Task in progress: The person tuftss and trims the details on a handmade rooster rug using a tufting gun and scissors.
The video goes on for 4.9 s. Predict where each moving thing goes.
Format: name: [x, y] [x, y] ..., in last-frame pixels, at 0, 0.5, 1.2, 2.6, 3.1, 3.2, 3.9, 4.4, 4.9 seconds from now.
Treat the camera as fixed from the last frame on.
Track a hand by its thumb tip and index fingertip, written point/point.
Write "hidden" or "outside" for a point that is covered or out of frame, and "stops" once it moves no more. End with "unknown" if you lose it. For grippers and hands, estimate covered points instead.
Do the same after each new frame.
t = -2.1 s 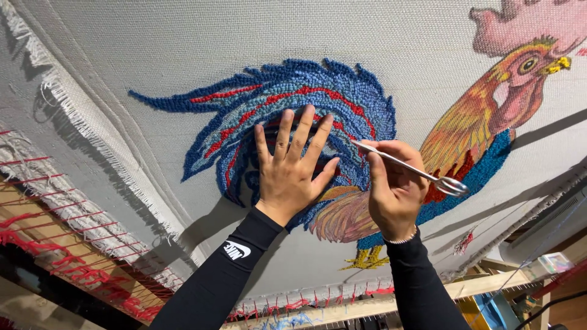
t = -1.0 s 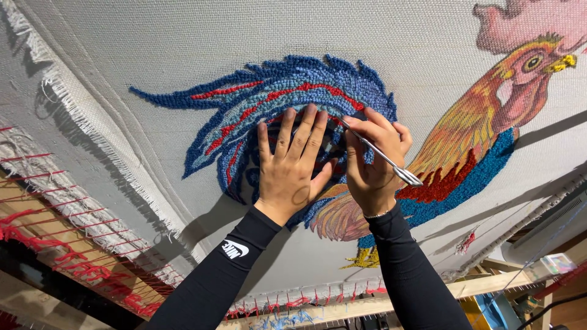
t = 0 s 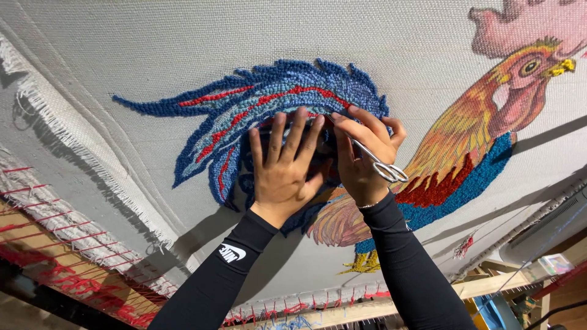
silver metal scissors: [370, 154] [381, 156] [379, 155] [378, 151] [368, 170] [362, 167] [344, 157] [357, 156] [356, 156]
left hand: [324, 164]/[319, 119] [327, 162]/[319, 119] [325, 165]/[318, 121] [326, 166]/[315, 122] [321, 169]/[294, 127] [321, 169]/[295, 128] [315, 174]/[296, 127] [313, 170]/[299, 127] [317, 168]/[301, 127]
right hand: [338, 126]/[338, 122] [340, 132]/[341, 125] [342, 135]/[342, 128] [342, 132]/[345, 122] [335, 148]/[338, 142] [328, 144]/[328, 138] [315, 133]/[314, 128] [321, 135]/[323, 127] [320, 137]/[321, 128]

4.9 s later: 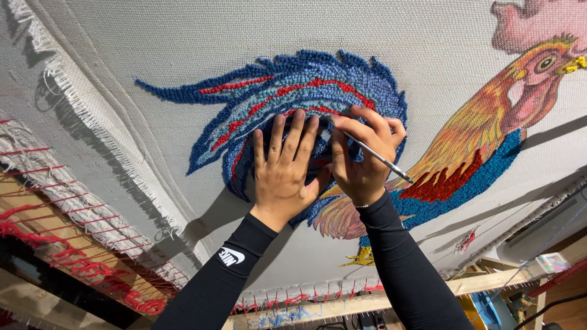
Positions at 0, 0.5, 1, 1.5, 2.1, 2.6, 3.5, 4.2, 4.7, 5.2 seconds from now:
silver metal scissors: [371, 151] [372, 152] [373, 152] [372, 146] [382, 155] [374, 160] [354, 185] [311, 190] [292, 186] [285, 181]
left hand: [328, 162]/[315, 119] [327, 164]/[315, 120] [326, 165]/[314, 119] [328, 160]/[324, 116] [327, 162]/[312, 121] [296, 156]/[260, 118] [263, 179]/[210, 141] [258, 158]/[204, 126] [252, 161]/[199, 130] [260, 177]/[233, 149]
right hand: [335, 131]/[337, 121] [336, 135]/[336, 124] [335, 134]/[337, 124] [338, 128]/[341, 118] [344, 135]/[347, 125] [339, 139]/[339, 132] [324, 168]/[325, 164] [288, 174]/[284, 168] [267, 169]/[264, 161] [267, 159]/[262, 156]

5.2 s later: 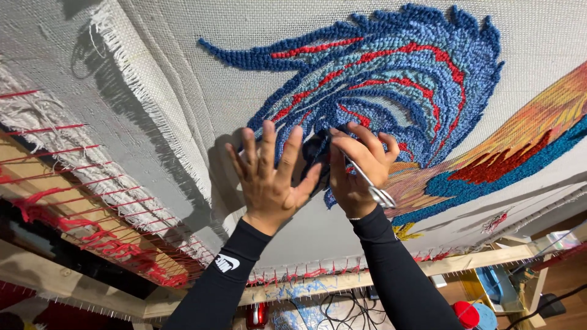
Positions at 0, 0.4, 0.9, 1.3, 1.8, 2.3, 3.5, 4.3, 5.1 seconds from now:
silver metal scissors: [361, 172] [369, 171] [367, 170] [373, 173] [363, 173] [365, 172] [366, 177] [352, 200] [356, 196]
left hand: [318, 163]/[297, 128] [324, 163]/[315, 127] [319, 168]/[315, 135] [324, 169]/[318, 135] [320, 172]/[319, 138] [315, 170]/[312, 130] [317, 171]/[306, 135] stops
right hand: [336, 144]/[336, 140] [339, 148]/[340, 142] [337, 145]/[339, 143] [342, 152]/[344, 146] [336, 140]/[338, 139] [335, 142]/[332, 141] [337, 148]/[338, 144] [327, 176]/[328, 170] [329, 174]/[330, 168]

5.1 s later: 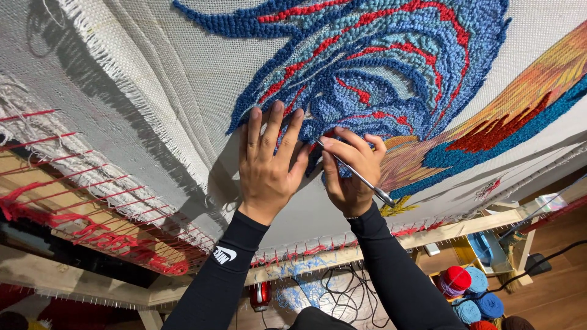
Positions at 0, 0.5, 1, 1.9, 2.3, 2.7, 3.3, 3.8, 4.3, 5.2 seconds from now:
silver metal scissors: [356, 172] [344, 172] [338, 168] [345, 166] [360, 176] [378, 178] [383, 186] [397, 208] [403, 211] [414, 218]
left hand: [306, 147]/[300, 115] [310, 156]/[302, 124] [304, 169]/[296, 130] [307, 170]/[303, 137] [318, 184]/[313, 154] [319, 190]/[309, 158] [314, 205]/[309, 176] [321, 208]/[318, 180] [334, 201]/[330, 171] [368, 181]/[374, 148]
right hand: [326, 151]/[327, 144] [318, 146]/[318, 141] [312, 142]/[312, 136] [315, 144]/[315, 140] [329, 154]/[329, 146] [347, 155]/[346, 147] [352, 167]/[354, 160] [373, 196]/[374, 191] [379, 198]/[378, 192] [388, 206]/[386, 201]

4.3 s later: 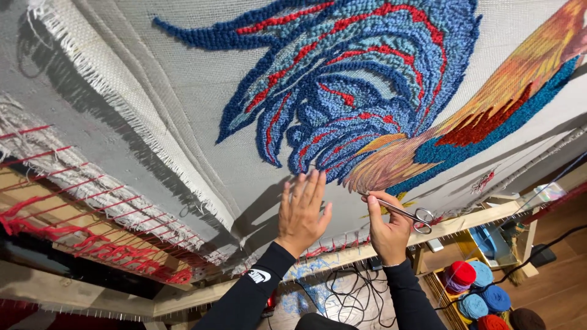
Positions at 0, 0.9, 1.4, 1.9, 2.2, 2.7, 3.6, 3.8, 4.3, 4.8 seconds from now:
silver metal scissors: [397, 210] [408, 216] [418, 206] [440, 156] [413, 148] [407, 141] [399, 143] [398, 143] [397, 149] [400, 147]
left hand: [329, 204]/[323, 175] [360, 182]/[362, 149] [357, 156]/[354, 116] [355, 135]/[352, 93] [351, 133]/[346, 89] [352, 140]/[347, 96] [348, 141]/[344, 99] [348, 145]/[345, 101] [344, 146]/[343, 103] [343, 148]/[343, 104]
right hand: [372, 199]/[371, 193] [382, 206]/[380, 201] [388, 193]/[388, 186] [409, 134]/[416, 125] [380, 125]/[385, 112] [374, 120]/[381, 112] [367, 118]/[371, 109] [367, 116]/[373, 107] [367, 121]/[370, 116] [368, 121]/[372, 116]

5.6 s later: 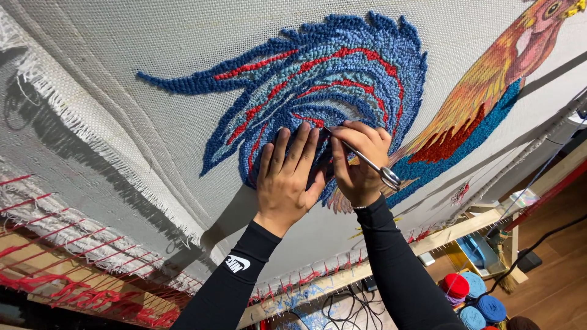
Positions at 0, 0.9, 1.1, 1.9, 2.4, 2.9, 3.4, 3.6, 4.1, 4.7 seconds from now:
silver metal scissors: [363, 158] [371, 161] [383, 165] [400, 155] [416, 158] [470, 185] [494, 183] [516, 176] [515, 116] [470, 97]
left hand: [321, 170]/[315, 132] [322, 176]/[320, 140] [324, 178]/[320, 146] [320, 161]/[308, 124] [344, 136]/[343, 85] [359, 142]/[366, 88] [379, 114]/[377, 48] [377, 109]/[367, 41] [376, 106]/[367, 33] [364, 104]/[349, 35]
right hand: [335, 138]/[336, 133] [338, 140]/[339, 135] [352, 146]/[352, 138] [367, 131]/[369, 122] [381, 132]/[383, 122] [440, 161]/[439, 151] [466, 165]/[459, 160] [479, 157]/[482, 149] [474, 101]/[483, 88] [421, 70]/[438, 62]

